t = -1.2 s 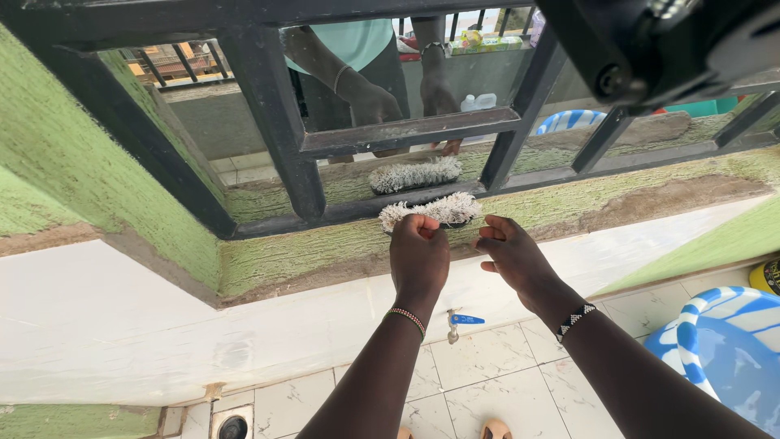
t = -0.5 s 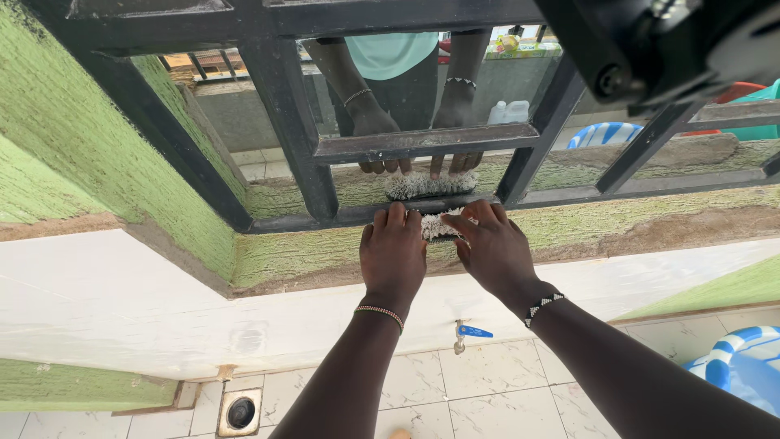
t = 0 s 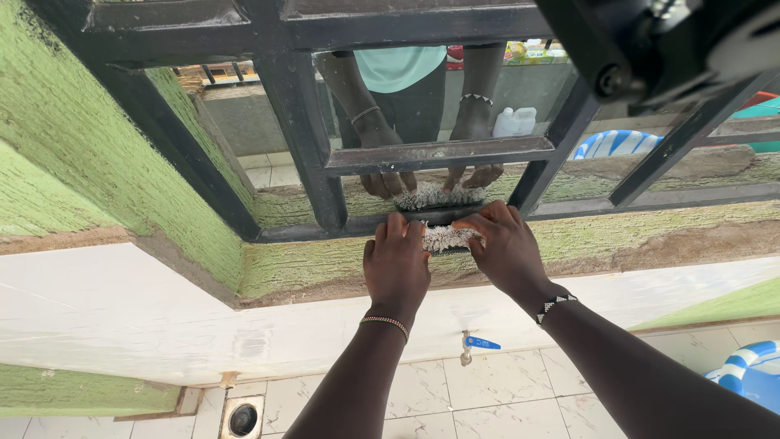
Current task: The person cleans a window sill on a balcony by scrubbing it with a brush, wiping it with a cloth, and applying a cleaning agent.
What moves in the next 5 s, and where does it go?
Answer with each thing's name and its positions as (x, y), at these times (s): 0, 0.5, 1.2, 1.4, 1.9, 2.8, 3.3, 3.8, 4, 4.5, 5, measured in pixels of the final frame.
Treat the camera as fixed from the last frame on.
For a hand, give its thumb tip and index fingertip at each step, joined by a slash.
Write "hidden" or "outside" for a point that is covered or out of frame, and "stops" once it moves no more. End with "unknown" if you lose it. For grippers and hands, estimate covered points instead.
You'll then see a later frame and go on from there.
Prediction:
black scrub brush with white bristles: (444, 237) (459, 234) (465, 233) (463, 229) (454, 229) (459, 231) (457, 233) (372, 245) (362, 262) (301, 241) (290, 242)
left hand: (426, 252)/(417, 236) (426, 230)/(412, 238) (434, 248)/(421, 218) (433, 249)/(417, 221) (426, 247)/(412, 220) (422, 253)/(410, 219) (412, 230)/(414, 241) (355, 243)/(384, 242) (350, 256)/(385, 251) (301, 268)/(317, 261) (284, 264)/(299, 261)
right hand: (472, 242)/(460, 226) (509, 207)/(507, 210) (506, 247)/(502, 211) (502, 242)/(500, 208) (493, 246)/(493, 212) (504, 244)/(502, 208) (495, 208)/(493, 212) (413, 262)/(392, 193) (386, 305)/(368, 232) (327, 265)/(317, 226) (314, 260)/(292, 227)

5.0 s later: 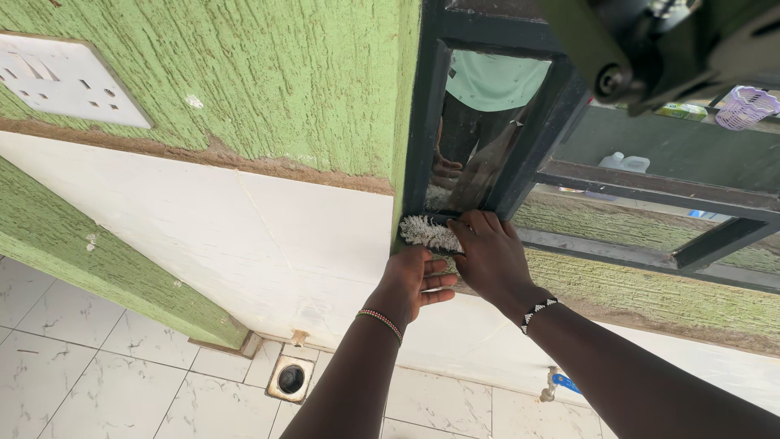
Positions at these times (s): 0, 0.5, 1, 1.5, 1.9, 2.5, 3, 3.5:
left hand: (423, 253)/(431, 254) (435, 253)/(444, 258) (452, 253)/(455, 259) (492, 279)/(491, 275) (490, 300)/(492, 283) (516, 353)/(514, 293) outside outside
right hand: (459, 259)/(449, 222) (474, 256)/(491, 229) (482, 256)/(502, 238) (494, 293)/(523, 258) (491, 319)/(496, 275) (540, 386)/(560, 329) outside outside

